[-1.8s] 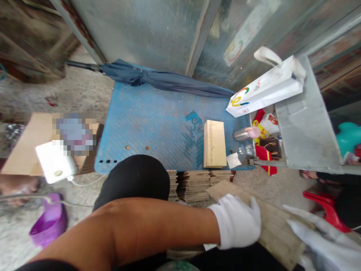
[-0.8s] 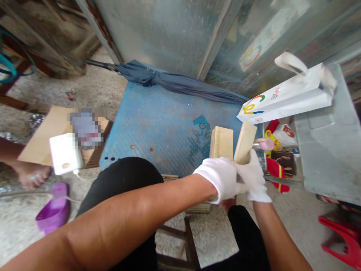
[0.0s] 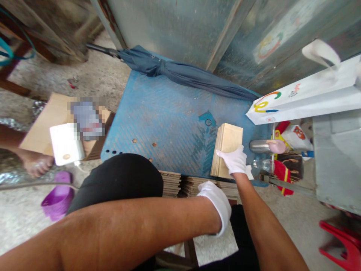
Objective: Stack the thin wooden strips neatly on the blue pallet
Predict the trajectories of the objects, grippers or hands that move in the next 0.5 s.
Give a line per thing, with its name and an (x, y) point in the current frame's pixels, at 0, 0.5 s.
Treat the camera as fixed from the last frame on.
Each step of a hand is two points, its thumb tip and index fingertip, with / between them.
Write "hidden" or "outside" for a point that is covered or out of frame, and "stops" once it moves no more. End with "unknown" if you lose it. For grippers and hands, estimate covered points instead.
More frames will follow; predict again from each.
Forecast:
right hand: (217, 152)/(239, 148) (222, 148)/(247, 148)

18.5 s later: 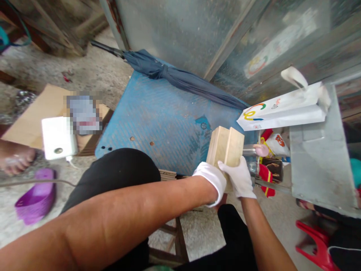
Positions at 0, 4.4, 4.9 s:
thin wooden strip: (232, 156) (227, 150) (227, 150)
thin wooden strip: hidden (256, 220) (245, 191)
left hand: (219, 204)/(217, 190) (246, 225)/(238, 221) (254, 192)/(249, 190)
right hand: (219, 162)/(232, 157) (271, 233)/(279, 222) unknown

